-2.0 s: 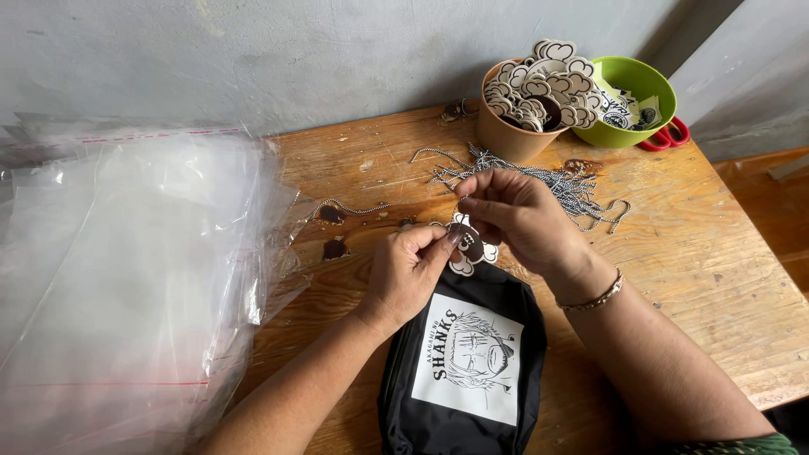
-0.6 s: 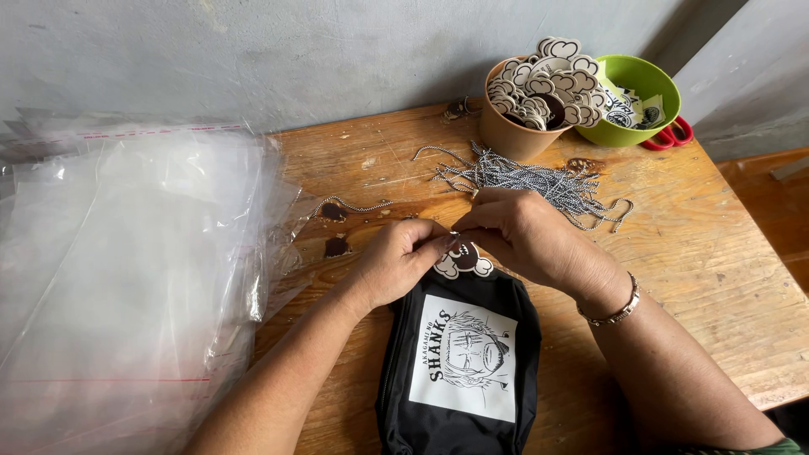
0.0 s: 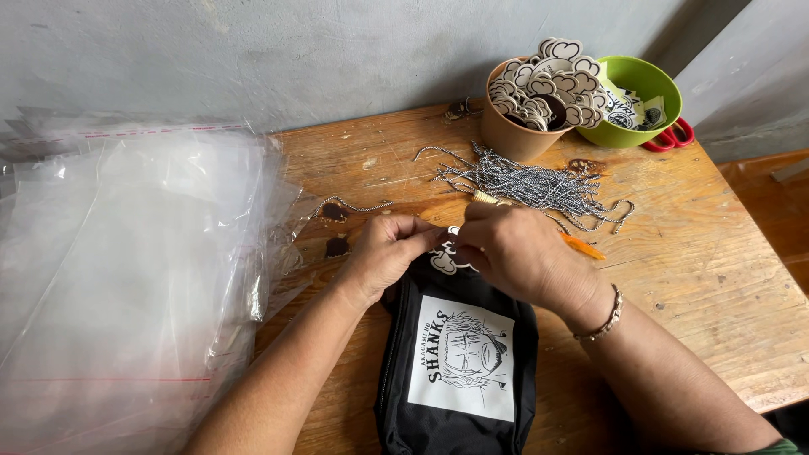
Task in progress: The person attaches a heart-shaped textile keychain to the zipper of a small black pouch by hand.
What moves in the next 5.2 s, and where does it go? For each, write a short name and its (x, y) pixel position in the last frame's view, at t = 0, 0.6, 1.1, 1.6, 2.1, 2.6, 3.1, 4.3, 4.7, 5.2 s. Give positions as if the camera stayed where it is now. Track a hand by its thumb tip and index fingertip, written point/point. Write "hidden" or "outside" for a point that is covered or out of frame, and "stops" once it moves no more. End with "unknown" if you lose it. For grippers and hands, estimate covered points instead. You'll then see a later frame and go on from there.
skull-and-crossbones textile keychain with cord: (451, 253) (460, 251) (461, 251) (463, 250) (455, 244) (456, 246) (456, 242) (447, 228) (450, 236) (449, 238)
left hand: (448, 233)/(448, 232) (452, 237)/(454, 232) (455, 236)/(456, 233) (452, 236)/(454, 232) (448, 228)/(448, 225) (452, 249)/(451, 239) (448, 243)/(443, 238) (442, 236)/(447, 241) stops
right hand: (458, 255)/(469, 252) (472, 217)/(470, 215) (472, 214)/(468, 213) (480, 213)/(472, 209) (463, 230)/(474, 229) (446, 231)/(448, 232) (443, 234)/(441, 233) (449, 239)/(459, 245) (449, 234)/(456, 238) (444, 229)/(442, 228)

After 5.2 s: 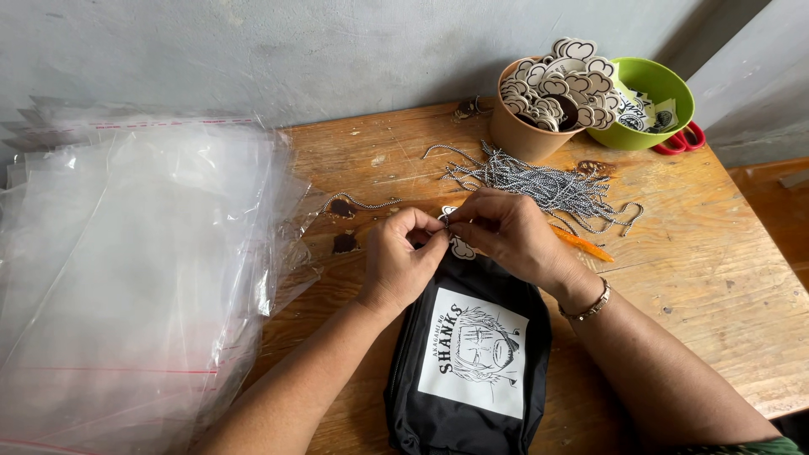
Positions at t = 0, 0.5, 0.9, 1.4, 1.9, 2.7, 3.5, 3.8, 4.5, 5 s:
skull-and-crossbones textile keychain with cord: (458, 235) (458, 232) (462, 233) (472, 246) (465, 244) (472, 241) (472, 241) (473, 241) (465, 245) (467, 239)
left hand: (445, 231)/(443, 229) (444, 224)/(440, 217) (456, 227)/(449, 212) (461, 239)/(462, 232) (451, 219)/(452, 220) (459, 223)/(457, 223) (461, 226)/(462, 226) (460, 226)/(460, 230) (460, 229)/(460, 233) (453, 233)/(453, 231)
right hand: (453, 226)/(451, 225) (452, 224)/(449, 221) (456, 216)/(454, 221) (469, 232)/(471, 233) (494, 183)/(488, 184) (459, 217)/(461, 218) (465, 209)/(472, 216) (456, 218)/(459, 221) (467, 226)/(447, 212) (484, 205)/(487, 201)

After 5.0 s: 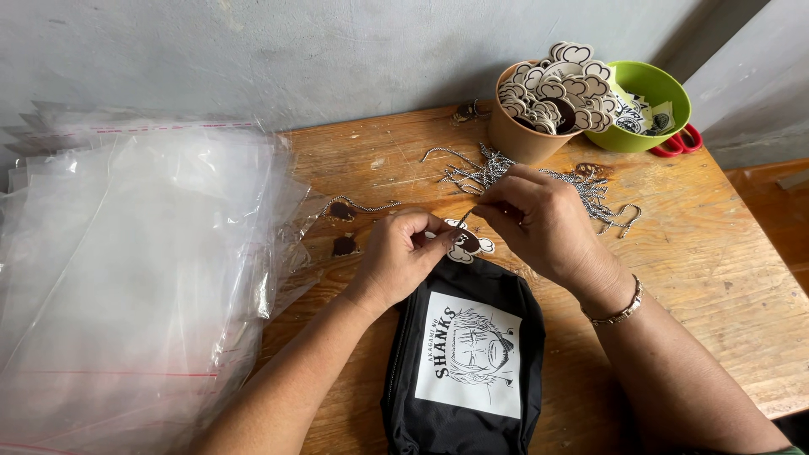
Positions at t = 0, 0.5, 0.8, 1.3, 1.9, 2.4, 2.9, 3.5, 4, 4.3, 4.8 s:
left hand: (452, 236)/(451, 233) (461, 232)/(461, 226) (456, 244)/(457, 236) (456, 245)/(452, 243) (455, 247)/(448, 244) (460, 248)/(452, 243) (464, 241)/(457, 241) (452, 243)/(455, 239) (456, 244)/(453, 240) (475, 241)/(472, 237) (461, 234)/(464, 236)
right hand: (482, 208)/(485, 204) (466, 247)/(475, 248) (460, 234)/(459, 230) (455, 235)/(460, 233) (457, 239)/(464, 244) (460, 244)/(469, 244) (460, 239)/(467, 243) (480, 211)/(484, 211) (480, 202)/(484, 206) (485, 218)/(490, 219) (479, 206)/(484, 205)

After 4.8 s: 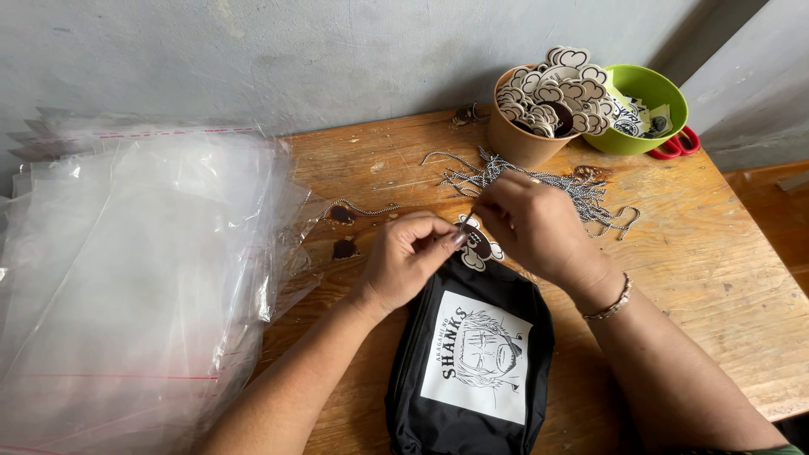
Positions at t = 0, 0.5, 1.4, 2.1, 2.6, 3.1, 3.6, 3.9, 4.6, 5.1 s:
skull-and-crossbones textile keychain with cord: (475, 243) (465, 251) (465, 254) (458, 241) (472, 239) (459, 240) (463, 252) (462, 256) (453, 241) (440, 226)
left hand: (460, 236)/(464, 239) (450, 244)/(456, 243) (451, 259)/(449, 258) (455, 251)/(453, 240) (462, 246)/(460, 234) (456, 234)/(461, 224) (458, 255)/(458, 241) (451, 254)/(451, 245) (458, 246)/(451, 242) (446, 239)/(450, 238)
right hand: (478, 209)/(483, 207) (460, 236)/(466, 238) (452, 245)/(461, 243) (453, 239)/(454, 236) (483, 205)/(488, 208) (465, 250)/(474, 248) (452, 241)/(455, 242) (447, 244)/(445, 241) (459, 238)/(465, 241) (456, 236)/(463, 248)

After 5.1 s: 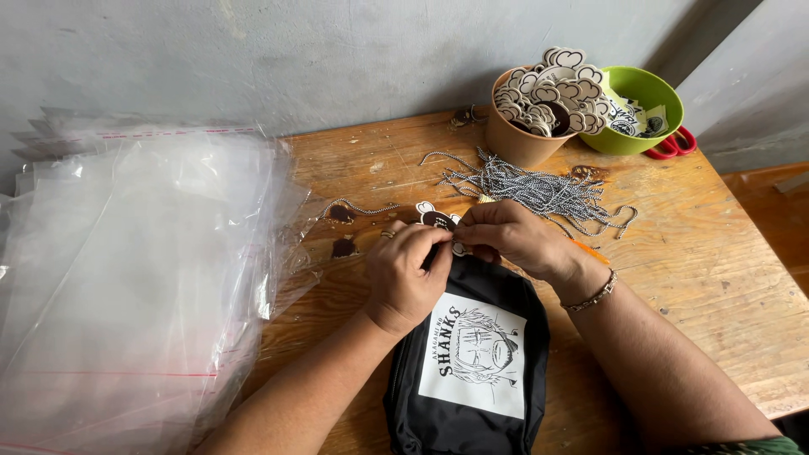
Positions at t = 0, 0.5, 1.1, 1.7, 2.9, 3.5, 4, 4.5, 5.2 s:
skull-and-crossbones textile keychain with cord: (440, 225) (442, 229) (446, 237) stops
right hand: (456, 235)/(463, 247) (452, 239)/(463, 247) (454, 219)/(454, 217) (450, 227)/(444, 227) (454, 232)/(450, 224) (455, 242)/(450, 237) (456, 248)/(452, 240) (457, 240)/(456, 234) (452, 243)/(450, 233)

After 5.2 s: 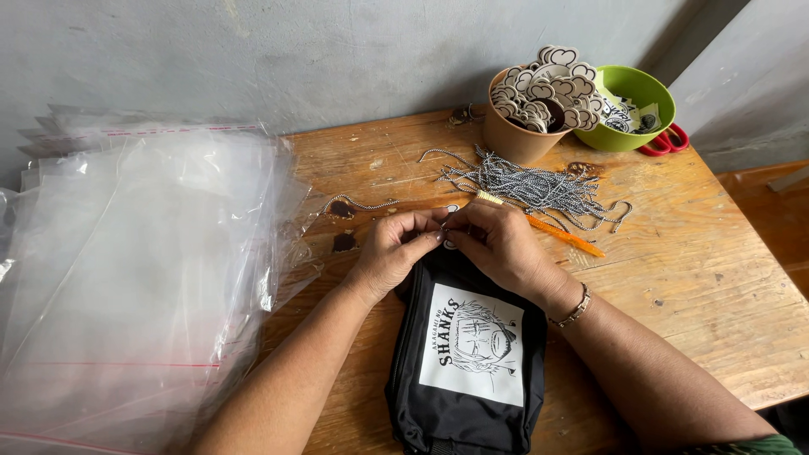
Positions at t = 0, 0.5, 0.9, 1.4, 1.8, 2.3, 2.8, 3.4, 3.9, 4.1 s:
skull-and-crossbones textile keychain with cord: (447, 229) (446, 232) (444, 231) (445, 231) (445, 230) (448, 232) (456, 236) stops
left hand: (446, 234)/(445, 228) (445, 242)/(444, 235) (444, 243)/(442, 237) (449, 239)/(444, 235) (449, 241)/(447, 235) (447, 235)/(443, 231) (460, 243)/(457, 239) stops
right hand: (450, 236)/(448, 227) (450, 237)/(449, 233) (448, 238)/(445, 234) (452, 237)/(448, 235) (454, 238)/(461, 233) (453, 229)/(454, 233) (468, 234)/(475, 227) (485, 213)/(481, 209) (475, 229)/(474, 226) (478, 228)/(477, 227)

